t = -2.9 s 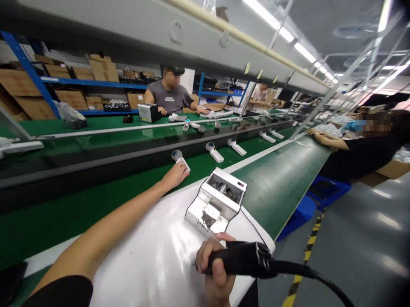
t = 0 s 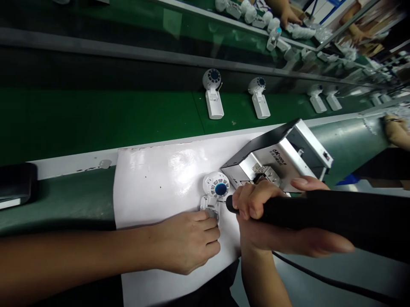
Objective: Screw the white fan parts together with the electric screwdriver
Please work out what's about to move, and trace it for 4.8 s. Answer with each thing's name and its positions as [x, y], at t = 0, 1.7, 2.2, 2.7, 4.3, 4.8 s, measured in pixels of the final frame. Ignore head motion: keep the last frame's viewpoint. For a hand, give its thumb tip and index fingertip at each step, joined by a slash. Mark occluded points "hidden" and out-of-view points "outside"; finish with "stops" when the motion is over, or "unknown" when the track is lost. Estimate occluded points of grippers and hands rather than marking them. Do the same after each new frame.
black electric screwdriver: [324, 217] [392, 246] [337, 194] hidden hidden [407, 223]
white handheld fan: [213, 198] [61, 103] [61, 103] [61, 103] [61, 103] hidden
white handheld fan: [213, 94] [206, 136] [211, 186] [208, 186] [167, 177] [28, 99]
white handheld fan: [259, 97] [259, 97] [259, 97] [259, 97] [259, 97] [124, 85]
left hand: [212, 253]/[207, 248] [204, 173]/[199, 175] [219, 242]/[212, 235] [209, 237]/[204, 237] [176, 218]/[175, 216] [135, 128]/[130, 128]

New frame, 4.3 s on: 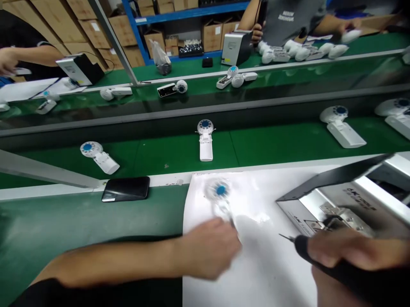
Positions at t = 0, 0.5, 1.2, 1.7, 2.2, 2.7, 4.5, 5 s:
black electric screwdriver: hidden outside outside outside [358, 211] outside hidden hidden
white handheld fan: [221, 200] [158, 147] [158, 147] [158, 147] hidden hidden hidden hidden
white handheld fan: [205, 140] [195, 138] [269, 221] [268, 220] [264, 218] [270, 221] [183, 157] [163, 151]
white handheld fan: [341, 126] [341, 126] [341, 126] [341, 126] [341, 126] [341, 126] [341, 126] [211, 138]
left hand: [226, 246]/[226, 244] [199, 161]/[195, 160] [265, 276]/[267, 280] [267, 273]/[266, 279] [263, 274]/[265, 279] [264, 274]/[263, 282] [204, 179]/[200, 182] [213, 155]/[211, 158]

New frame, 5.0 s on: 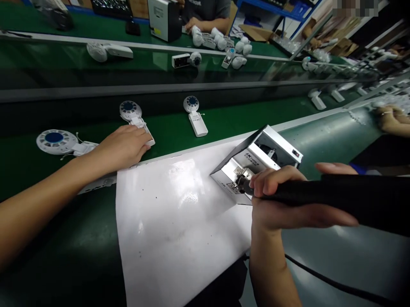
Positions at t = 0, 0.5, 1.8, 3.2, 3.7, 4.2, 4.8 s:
black electric screwdriver: [333, 194] [281, 188] hidden [216, 174] [310, 190] [257, 188] [239, 176]
white handheld fan: [136, 120] [204, 191] [200, 207] stops
white handheld fan: [195, 116] [195, 116] [140, 125] [171, 202] [180, 199] stops
left hand: [149, 142]/[149, 145] [208, 238]/[207, 237] [152, 148]/[151, 147] [192, 249]/[185, 250] [190, 250]/[182, 251] [192, 251]/[187, 248] [191, 249]/[186, 247]
right hand: [374, 219]/[321, 166] [309, 212]/[256, 166] unknown

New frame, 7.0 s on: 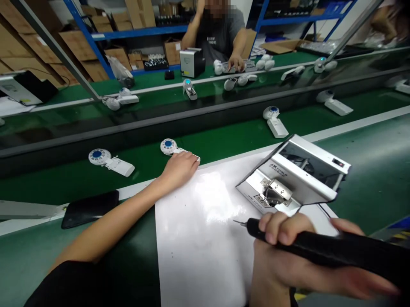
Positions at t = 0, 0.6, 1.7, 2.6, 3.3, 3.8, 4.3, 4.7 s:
black electric screwdriver: hidden [296, 243] outside [278, 194] [339, 196] [396, 197] [283, 184] [264, 175]
white handheld fan: [275, 121] [275, 121] [228, 165] [227, 203] [232, 234] [232, 234] [225, 205] [221, 204]
left hand: [199, 166]/[198, 169] [215, 201]/[221, 187] [230, 194]/[228, 197] [237, 259]/[233, 257] [267, 203]/[253, 204] [263, 209]/[259, 204] [233, 255]/[232, 257] [234, 258]/[231, 260]

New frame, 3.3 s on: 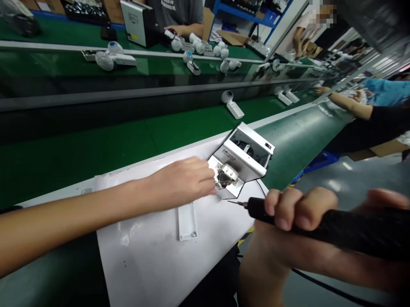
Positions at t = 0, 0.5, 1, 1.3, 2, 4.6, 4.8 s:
black electric screwdriver: [273, 177] [306, 173] [232, 172] [216, 163] [266, 186] [233, 186] [224, 180]
white handheld fan: [187, 220] [187, 220] [183, 194] [179, 194] [184, 195] outside outside
white handheld fan: [233, 104] [233, 104] [233, 104] [233, 104] [233, 104] [192, 196] [192, 196]
left hand: [219, 186]/[208, 189] [216, 192]/[213, 188] [192, 238]/[191, 239] [193, 240]/[190, 242] [193, 243]/[187, 246] [194, 245]/[195, 244] [194, 243]/[195, 242]

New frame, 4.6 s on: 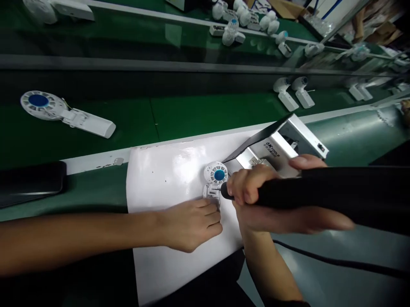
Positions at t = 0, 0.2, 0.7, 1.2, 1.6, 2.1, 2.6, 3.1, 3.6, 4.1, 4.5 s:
black electric screwdriver: [324, 192] [303, 181] [292, 173] [340, 189] [291, 185] [293, 165] [345, 186] [311, 179] [307, 170] outside outside
white handheld fan: [214, 185] [210, 184] [209, 182] [214, 182] [213, 181] [211, 182] [214, 182] [213, 182] [213, 182] [137, 115] [102, 118]
white handheld fan: [284, 93] [284, 93] [284, 93] [284, 93] [284, 93] [284, 93] [284, 93] [284, 93] [284, 93] [284, 93] [205, 95]
left hand: [210, 231]/[211, 231] [211, 230]/[211, 229] [210, 231]/[211, 231] [209, 231]/[209, 233] [211, 231]/[212, 231] [208, 232]/[209, 234] [208, 229]/[208, 233] [209, 230]/[209, 231] [211, 233]/[209, 232] [165, 141]/[163, 140] [209, 127]/[206, 118]
right hand: [368, 227]/[298, 167] [306, 206]/[266, 161] [281, 192]/[251, 160] outside/[362, 170] [333, 209]/[278, 167] [253, 180]/[240, 160] outside/[373, 164] [331, 190]/[286, 163] [275, 177]/[258, 164] unknown

